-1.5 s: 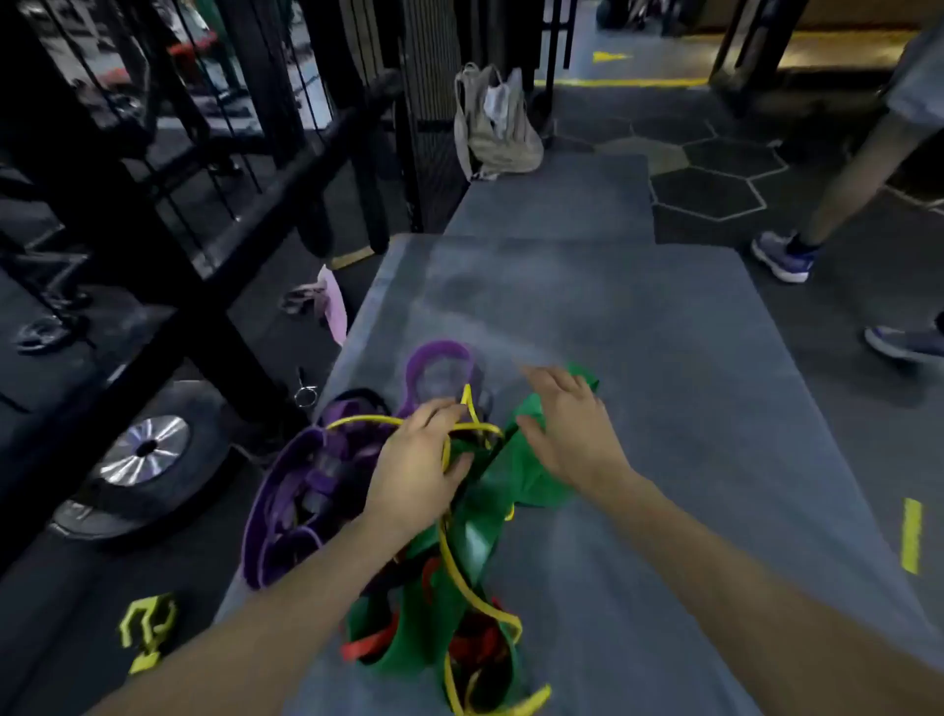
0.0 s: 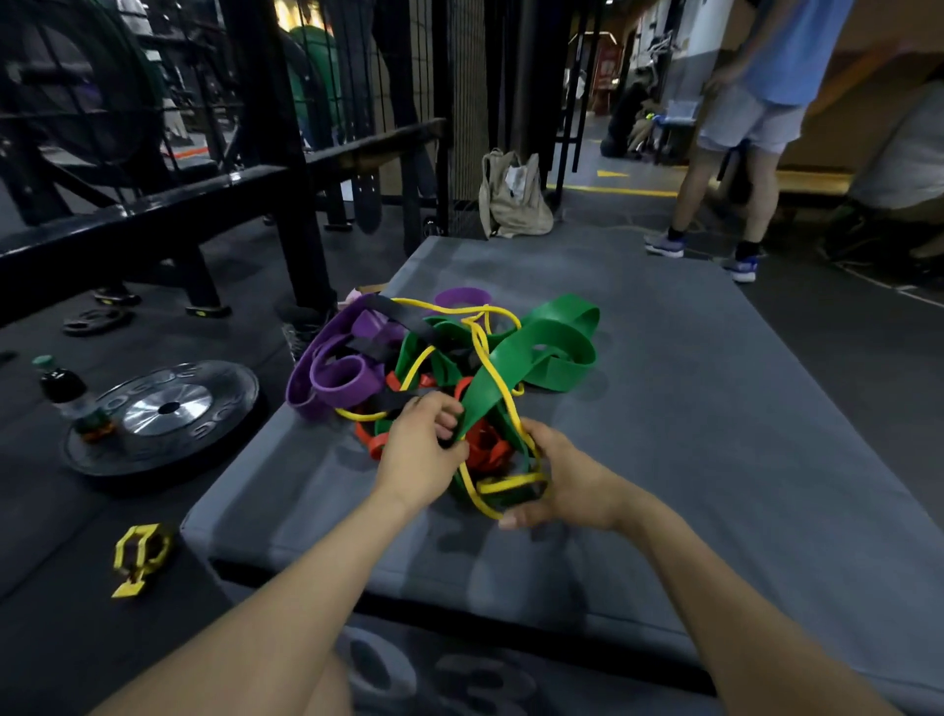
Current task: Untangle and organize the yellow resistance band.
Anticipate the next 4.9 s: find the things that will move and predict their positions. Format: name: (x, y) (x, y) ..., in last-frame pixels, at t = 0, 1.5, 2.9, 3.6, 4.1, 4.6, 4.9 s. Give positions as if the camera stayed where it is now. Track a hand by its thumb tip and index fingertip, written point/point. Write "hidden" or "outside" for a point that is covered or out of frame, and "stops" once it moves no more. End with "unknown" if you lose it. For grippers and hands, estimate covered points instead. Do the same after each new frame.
yellow resistance band: (487, 387) (502, 387) (523, 384) (553, 400) (511, 407) (467, 416) (475, 421)
green resistance band: (524, 362) (559, 417) (527, 411) (549, 431) (557, 420) (580, 414) (576, 419)
left hand: (462, 440)/(459, 409) (499, 445)/(489, 413) (496, 408)/(493, 395) (540, 451)/(535, 392) (539, 443)/(542, 454) (427, 401)/(441, 422) (469, 437)/(463, 435)
right hand: (491, 521)/(499, 428) (566, 456)/(594, 430) (553, 419)/(554, 432) (581, 467)/(583, 461) (551, 462)/(545, 457) (612, 408)/(643, 395) (608, 446)/(628, 442)

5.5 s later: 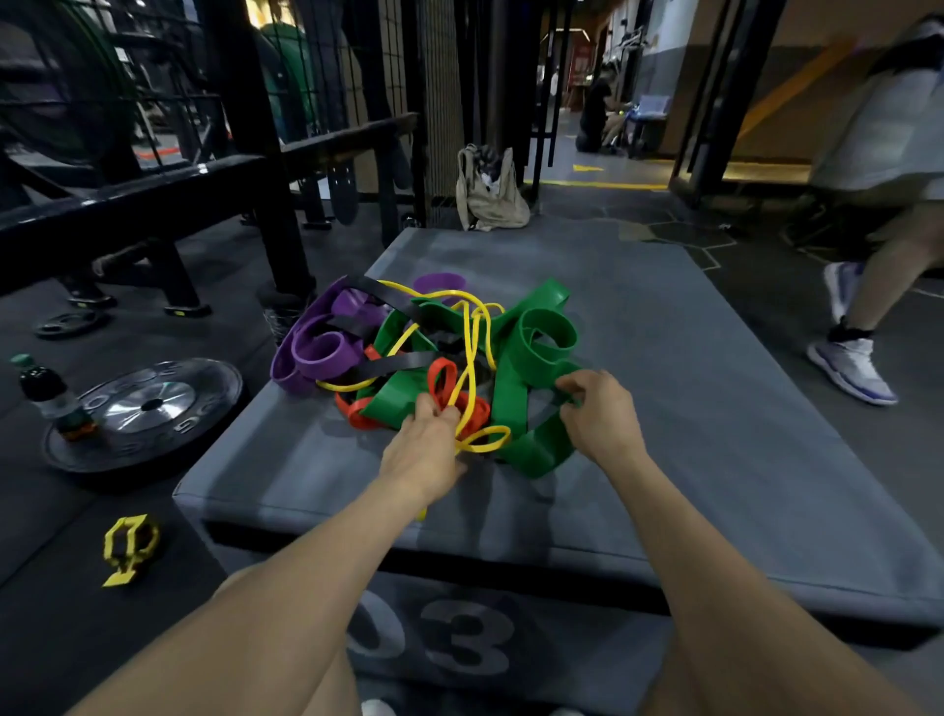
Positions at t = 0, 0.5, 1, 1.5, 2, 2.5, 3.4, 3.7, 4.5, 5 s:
yellow resistance band: (469, 369) (474, 367) (456, 293) (429, 284) (419, 265) (435, 308) (432, 320) (477, 278) (463, 306) (430, 341)
left hand: (464, 461)/(453, 427) (465, 404)/(470, 398) (429, 303)/(439, 295) (406, 278)/(399, 269) (404, 282)/(404, 275) (453, 327)/(454, 311) (426, 277)/(428, 291) (375, 306)/(365, 312) (416, 313)/(417, 290) (396, 332)/(401, 325)
right hand: (577, 405)/(560, 382) (551, 382)/(545, 391) (515, 303)/(511, 301) (474, 317)/(475, 318) (477, 240)/(476, 236) (463, 293)/(454, 294) (439, 297)/(437, 302) (496, 236)/(494, 247) (494, 291)/(500, 293) (493, 351)/(467, 344)

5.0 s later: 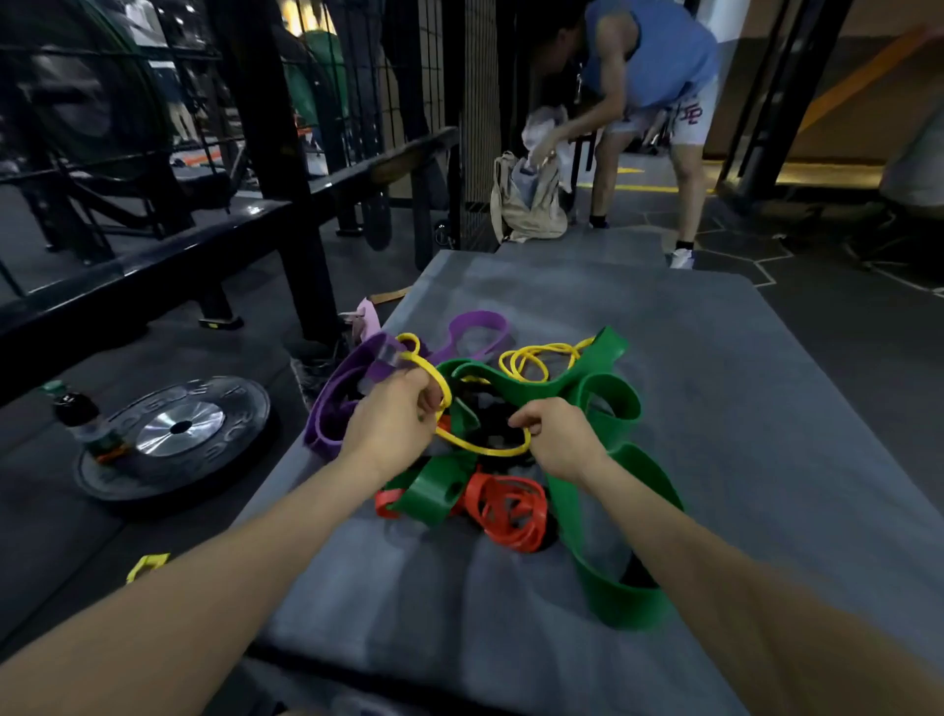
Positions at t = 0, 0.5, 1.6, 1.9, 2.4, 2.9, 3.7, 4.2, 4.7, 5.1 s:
yellow resistance band: (472, 421) (479, 419) (430, 325) (444, 312) (508, 277) (408, 290) (549, 254) (498, 290) (379, 348) (489, 367)
black resistance band: (484, 425) (498, 430) (537, 509) stops
left hand: (434, 414)/(440, 409) (458, 403)/(484, 371) (435, 333)/(417, 326) (413, 306)/(393, 318) (555, 336)/(540, 345) (414, 228)/(441, 266) (533, 299)/(554, 308) (472, 274)/(497, 305) (373, 285)/(397, 308) (485, 354)/(502, 355)
right hand: (543, 432)/(512, 419) (533, 453)/(514, 437) (465, 353)/(467, 354) (505, 346)/(514, 356) (521, 237)/(516, 237) (454, 396)/(464, 390) (626, 198)/(622, 232) (594, 282)/(598, 326) (468, 378)/(483, 403) (564, 296)/(578, 308)

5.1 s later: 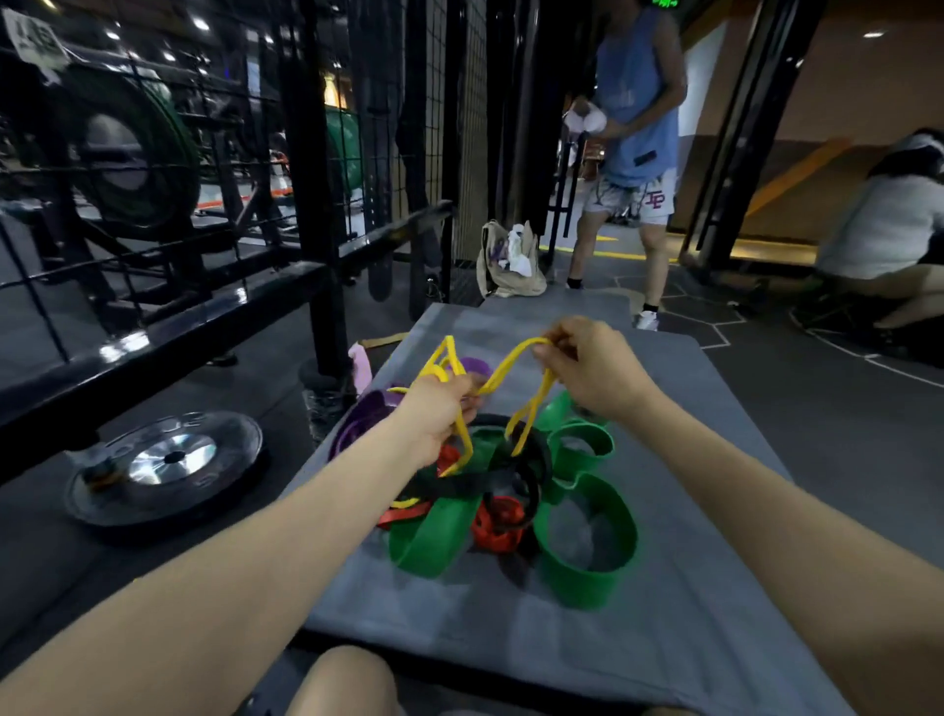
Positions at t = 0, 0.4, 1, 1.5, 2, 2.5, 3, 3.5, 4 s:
yellow resistance band: (479, 391) (533, 387) (407, 414) (363, 433) (337, 443) (348, 422) (330, 412) (332, 396) (374, 275)
black resistance band: (487, 475) (487, 475) (457, 518) (426, 518) (401, 522) (394, 560) (414, 499) (443, 461) (452, 397)
left hand: (476, 383)/(488, 383) (562, 401)/(573, 406) (385, 407)/(405, 414) (333, 426)/(347, 439) (299, 421)/(295, 438) (316, 422)/(314, 436) (288, 399)/(296, 415) (299, 379)/(315, 385) (349, 268)/(352, 266)
right hand: (533, 342)/(542, 351) (579, 341)/(584, 345) (444, 480)/(452, 454) (434, 464)/(432, 447) (485, 424)/(480, 400) (374, 542)/(360, 523) (445, 403)/(448, 421) (505, 375)/(511, 411) (501, 350)/(504, 373)

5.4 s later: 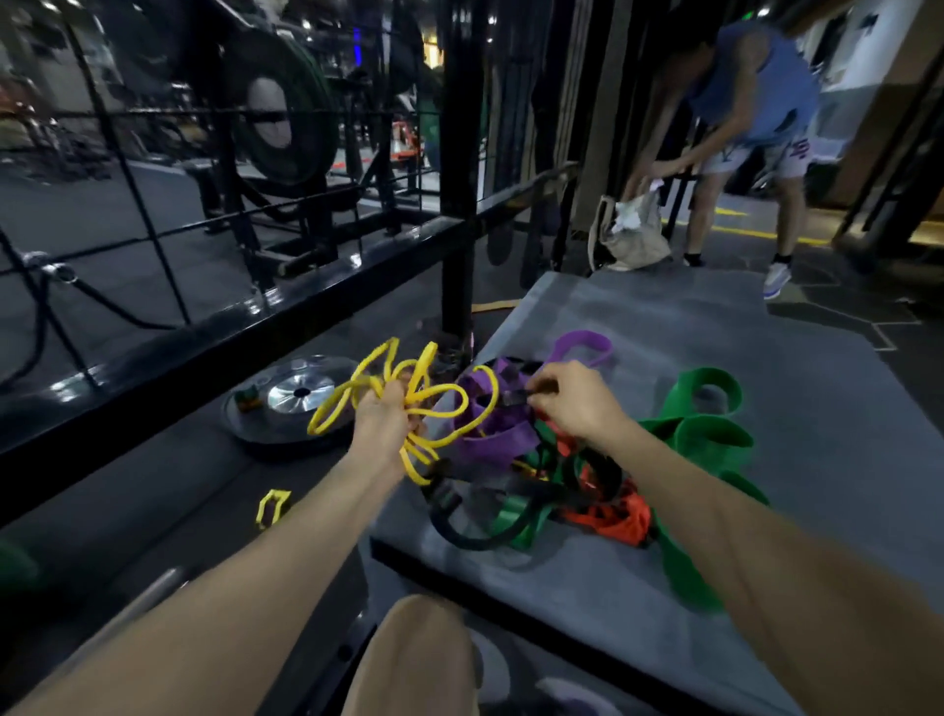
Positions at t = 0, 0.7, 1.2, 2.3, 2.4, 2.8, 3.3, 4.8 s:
yellow resistance band: (416, 399) (466, 410) (458, 388) (458, 326) (453, 307) (468, 311) (459, 313) (509, 410)
black resistance band: (524, 480) (502, 491) (502, 491) (516, 406) (515, 400) (579, 380) (592, 397) (716, 438)
purple resistance band: (499, 413) (509, 419) (512, 408) (628, 374) stops
left hand: (400, 374)/(412, 387) (470, 391)/(470, 399) (461, 363)/(463, 372) (449, 293)/(459, 306) (447, 273)/(454, 286) (452, 271)/(464, 287) (461, 281)/(476, 286) (465, 336)/(467, 372)
right hand: (533, 394)/(527, 387) (484, 411)/(489, 397) (504, 418)/(507, 391) (529, 369)/(527, 373) (509, 371)/(504, 390) (550, 335)/(553, 350) (564, 318)/(566, 333) (734, 373)/(726, 389)

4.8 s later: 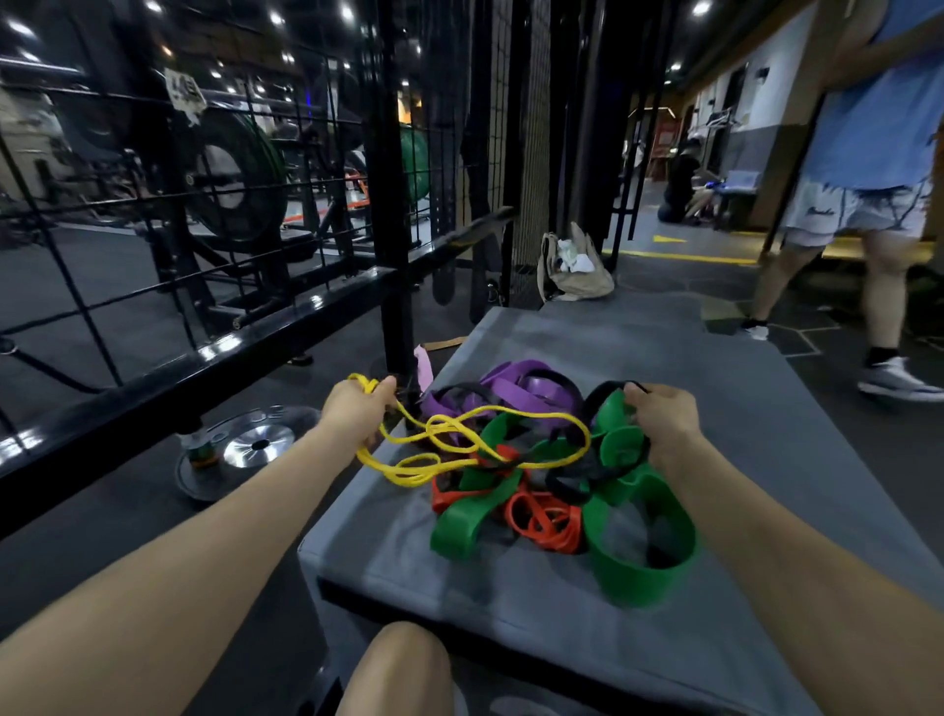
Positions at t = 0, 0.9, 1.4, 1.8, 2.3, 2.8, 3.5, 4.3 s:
yellow resistance band: (435, 440) (472, 369) (514, 411) (504, 403) (526, 332) (568, 364) (493, 349) (456, 341)
black resistance band: (583, 443) (609, 476) (609, 476) (609, 476) (609, 476) (609, 476) (609, 476) (563, 411)
left hand: (391, 376)/(394, 408) (498, 266)/(506, 283) (443, 278)/(434, 335) (497, 165)/(512, 190) (543, 14)/(575, 6) (497, 234)/(435, 233) (476, 190)/(471, 200) (430, 228)/(430, 244)
right hand: (625, 388)/(624, 403) (505, 373)/(513, 334) (662, 271)/(658, 302) (625, 364)/(665, 385) (468, 378)/(466, 358) (617, 278)/(627, 298) (526, 431)/(538, 406) (610, 387)/(617, 382)

